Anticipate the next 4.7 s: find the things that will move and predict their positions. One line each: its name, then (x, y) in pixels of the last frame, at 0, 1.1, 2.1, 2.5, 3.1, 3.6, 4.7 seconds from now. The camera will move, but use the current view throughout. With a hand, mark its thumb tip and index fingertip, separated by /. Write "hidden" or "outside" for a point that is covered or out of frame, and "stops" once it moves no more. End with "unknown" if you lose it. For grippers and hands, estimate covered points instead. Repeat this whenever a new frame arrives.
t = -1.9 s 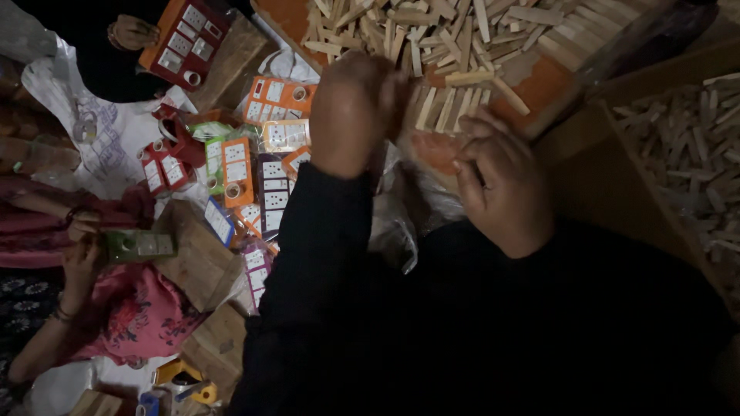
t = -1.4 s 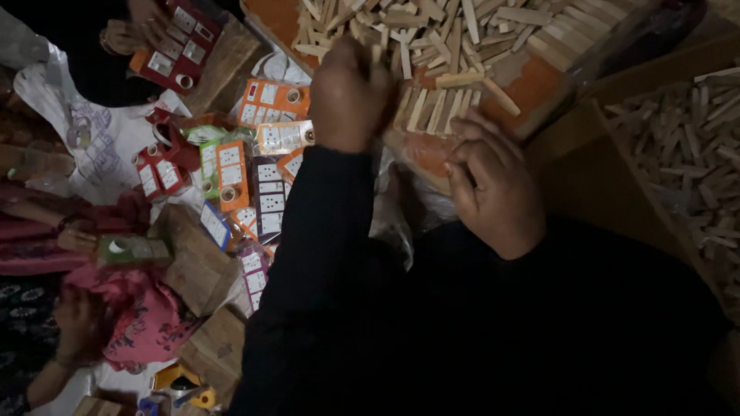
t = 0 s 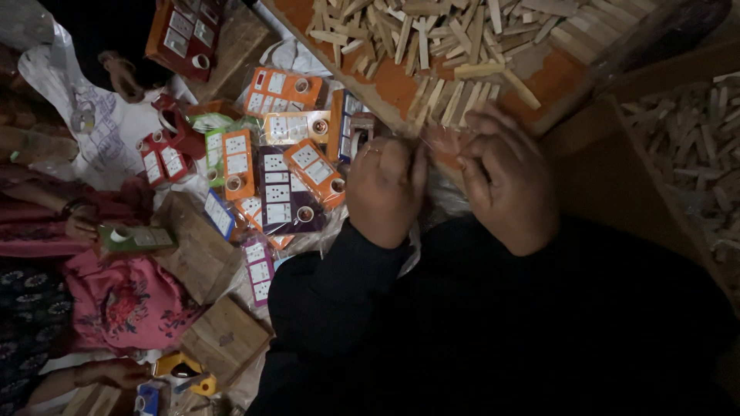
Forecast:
pale wooden stick: (421, 119) (423, 92) hidden hidden hidden hidden hidden
pale wooden stick: hidden hidden (378, 98) (418, 156) (416, 124) (419, 118) (424, 93)
pale wooden stick: hidden hidden hidden hidden hidden (398, 161) (407, 144)
left hand: (423, 147)/(407, 153) (423, 123)/(423, 102) (363, 100)/(357, 95) (413, 172)/(394, 173) (420, 148)/(401, 151) (413, 146)/(405, 135) (425, 129)/(417, 114)

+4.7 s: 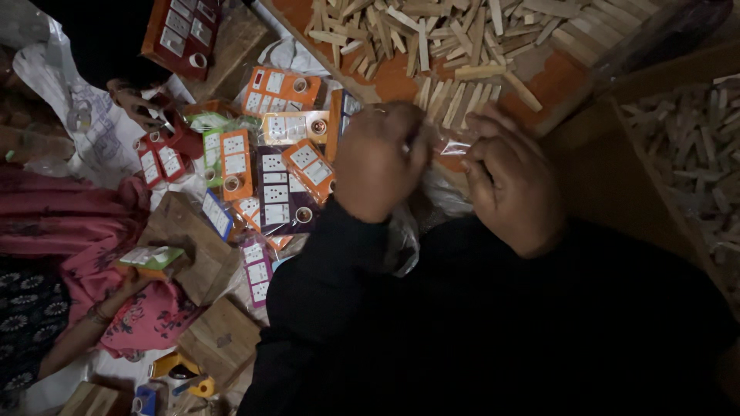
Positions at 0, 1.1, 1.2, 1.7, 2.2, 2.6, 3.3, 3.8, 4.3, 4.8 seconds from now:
pale wooden stick: (407, 146) (352, 160) (398, 170) (414, 138) (411, 130) (420, 129) (415, 124) (416, 118) (419, 104) hidden
left hand: (425, 131)/(417, 116) (370, 153)/(367, 141) (388, 180)/(384, 168) (416, 169)/(405, 169) (423, 153)/(407, 160) (423, 156)/(407, 154) (426, 155)/(413, 158) (413, 155)/(406, 146) (412, 139)/(415, 115) (419, 142)/(413, 131)
right hand: (465, 158)/(476, 156) (467, 157)/(474, 154) (467, 159)/(476, 154) (461, 161)/(474, 152) (457, 166)/(471, 160) (451, 166)/(468, 143) (463, 156)/(470, 153) (465, 157)/(470, 152) (464, 159)/(474, 154) (469, 167)/(474, 157)

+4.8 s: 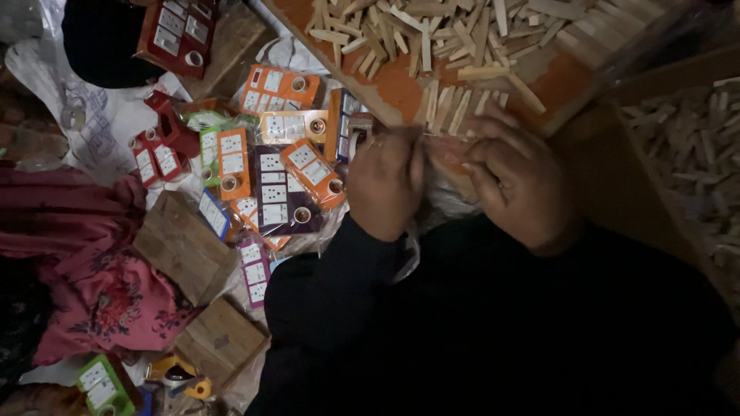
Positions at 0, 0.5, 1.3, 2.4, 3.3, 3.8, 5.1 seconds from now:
clear plastic sleeve with a row of wooden sticks: (460, 125) (442, 129) (443, 129) (442, 129) (441, 130) (445, 133) (448, 132)
left hand: (420, 142)/(414, 132) (430, 188)/(426, 182) (402, 167)/(417, 139) (391, 126)/(396, 98) (404, 136)/(404, 104) (388, 169)/(406, 133) (399, 156)/(418, 137)
right hand: (470, 168)/(475, 159) (447, 173)/(454, 156) (446, 163)/(459, 149) (448, 164)/(464, 138) (435, 160)/(464, 138) (473, 159)/(483, 132) (488, 147)/(497, 144)

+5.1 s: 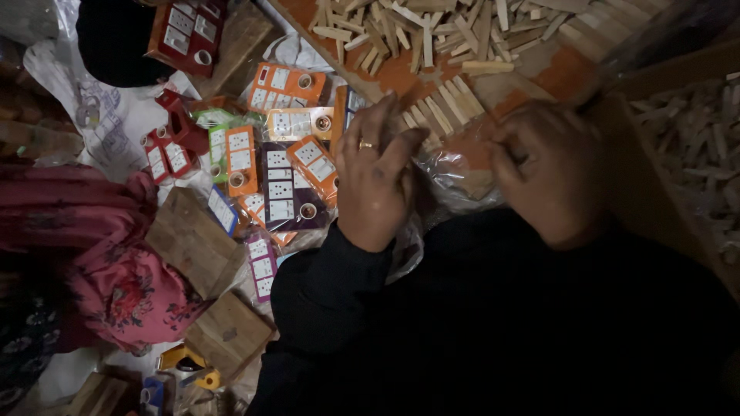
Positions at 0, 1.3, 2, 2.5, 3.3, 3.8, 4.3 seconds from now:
clear plastic sleeve with a row of wooden sticks: (451, 127) (459, 119) (466, 117) (472, 115) (444, 128) stops
left hand: (403, 151)/(421, 132) (424, 142)/(444, 119) (431, 137)/(452, 111) (448, 141)/(467, 107) (332, 27)/(329, 18) (359, 37)/(349, 35) (350, 36)/(339, 31)

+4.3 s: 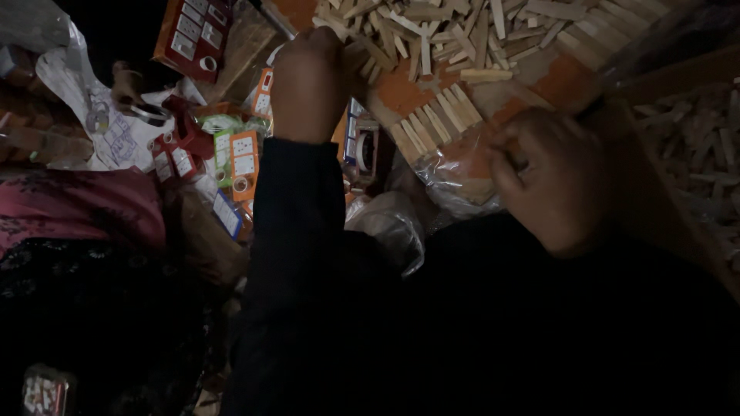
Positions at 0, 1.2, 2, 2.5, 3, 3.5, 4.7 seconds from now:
clear plastic sleeve with a row of wooden sticks: (444, 136) (441, 129) (438, 130) (435, 131) (430, 132) (430, 127) (447, 123)
pale wooden stick: hidden (447, 227) (444, 170) (424, 173) (429, 168) (433, 162) (405, 144)
left hand: (351, 43)/(339, 38) (444, 243)/(438, 224) (445, 189)/(439, 183) (429, 183)/(416, 187) (418, 171)/(400, 174) (427, 181)/(416, 179) (419, 165)/(406, 170)
right hand: (492, 149)/(506, 138) (452, 250)/(455, 221) (484, 156)/(507, 126) (465, 166)/(499, 123) (461, 164)/(471, 166) (490, 123)/(474, 110) (468, 152)/(469, 141)

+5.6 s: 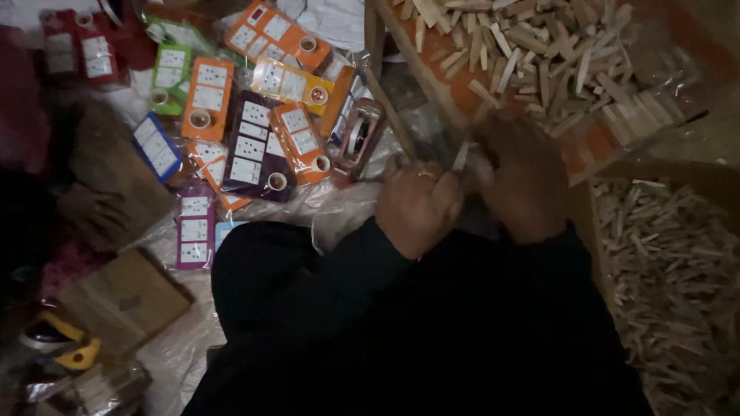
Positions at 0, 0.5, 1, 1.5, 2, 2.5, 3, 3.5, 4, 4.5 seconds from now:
clear plastic sleeve with a row of wooden sticks: hidden hidden hidden hidden hidden (502, 125) (492, 118) stops
pale wooden stick: (461, 157) (477, 160) (477, 153) (471, 149) (466, 145) (456, 145) (453, 140) (462, 145) stops
left hand: (457, 183)/(450, 187) (475, 189)/(465, 193) (471, 187)/(470, 183) (467, 185)/(459, 176) (458, 189)/(453, 177) (450, 165)/(442, 163) (449, 164)/(441, 167) (450, 175)/(455, 167) (459, 179)/(467, 169) (460, 181)/(457, 173)
right hand: (478, 153)/(481, 132) (493, 140)/(502, 132) (496, 136)/(501, 122) (483, 151)/(489, 130) (482, 155)/(483, 140) (465, 152)/(482, 153) (466, 149)/(478, 121) (475, 139)/(478, 131) (476, 141)/(484, 136) (482, 151)/(490, 132)

